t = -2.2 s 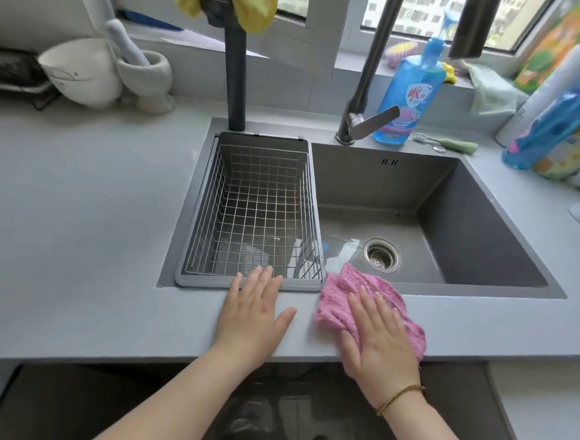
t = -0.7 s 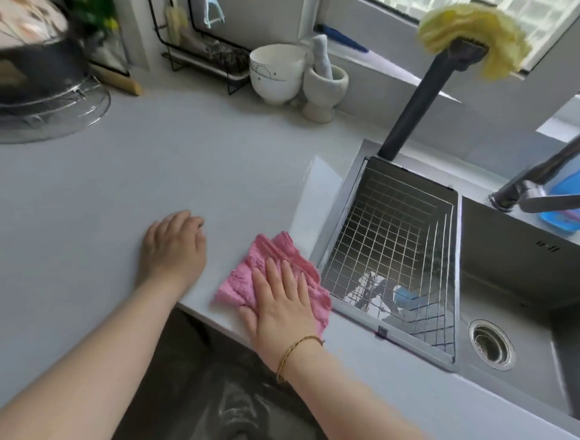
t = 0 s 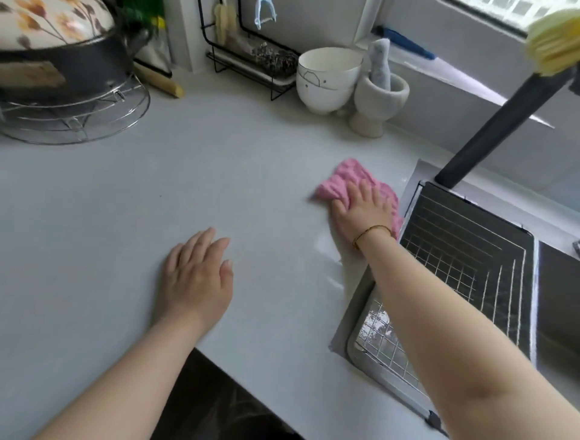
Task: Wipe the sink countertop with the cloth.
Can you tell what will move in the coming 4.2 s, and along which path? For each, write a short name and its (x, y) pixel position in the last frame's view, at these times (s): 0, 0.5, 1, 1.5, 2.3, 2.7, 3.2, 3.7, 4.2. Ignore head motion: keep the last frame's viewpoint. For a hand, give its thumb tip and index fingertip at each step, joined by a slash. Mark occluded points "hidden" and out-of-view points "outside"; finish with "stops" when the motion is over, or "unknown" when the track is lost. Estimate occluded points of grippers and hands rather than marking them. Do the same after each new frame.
pink cloth: (359, 192) (290, 202) (252, 230) (334, 201) (406, 165) (559, 217) (489, 202) (513, 206) (505, 210)
left hand: (229, 257)/(221, 243) (230, 259)/(221, 241) (218, 240)/(201, 226) (273, 215)/(273, 209) (319, 209)/(311, 212) (400, 191)/(392, 176) (406, 202)/(387, 191) (410, 202)/(385, 192) (427, 219)/(399, 181)
right hand: (333, 197)/(345, 179) (269, 217)/(271, 190) (223, 254)/(217, 228) (314, 214)/(310, 195) (411, 173)/(404, 176) (573, 205)/(560, 211) (480, 197)/(476, 193) (498, 209)/(493, 211) (499, 232)/(489, 211)

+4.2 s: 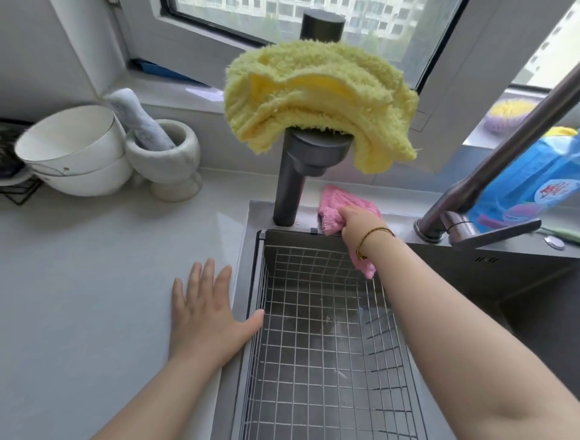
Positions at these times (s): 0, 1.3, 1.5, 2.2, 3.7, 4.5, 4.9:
pink cloth: (349, 222) (523, 347) outside outside (516, 249) outside outside
wide blue dish soap pump bottle with red logo: (535, 181) (535, 181) (535, 181) (537, 190) (519, 170) (501, 174) (501, 174)
green toothbrush: (560, 233) (560, 233) (560, 233) (560, 233) (560, 233) (560, 233) (575, 237)
left hand: (267, 300)/(227, 251) (275, 312)/(264, 283) (425, 320)/(428, 305) outside outside outside outside
right hand: (353, 248)/(337, 227) (542, 347)/(522, 331) outside outside (508, 298)/(498, 268) outside outside

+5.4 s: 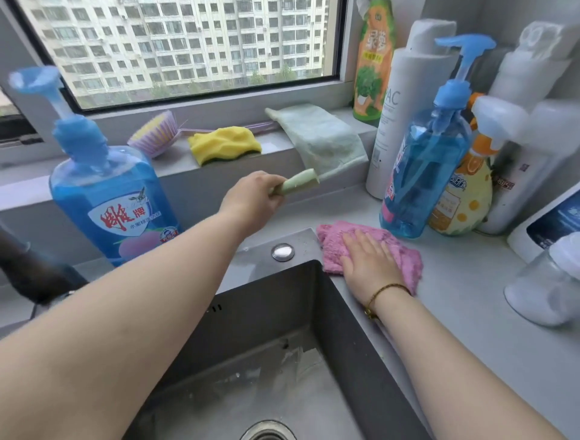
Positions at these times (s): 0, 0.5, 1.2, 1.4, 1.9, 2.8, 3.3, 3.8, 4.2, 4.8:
pink cloth: (367, 254) (249, 254) (446, 308) (432, 313) (545, 429) outside hidden hidden outside (459, 394)
green toothbrush: (285, 185) (263, 185) (270, 238) (260, 238) stops
left hand: (280, 190)/(290, 182) (255, 192)/(266, 182) (279, 238)/(280, 212) (286, 286)/(292, 259) outside unknown
right hand: (342, 248)/(342, 223) (220, 263)/(209, 244) (434, 312)/(415, 283) (413, 317)/(395, 283) outside/(487, 381) outside unknown

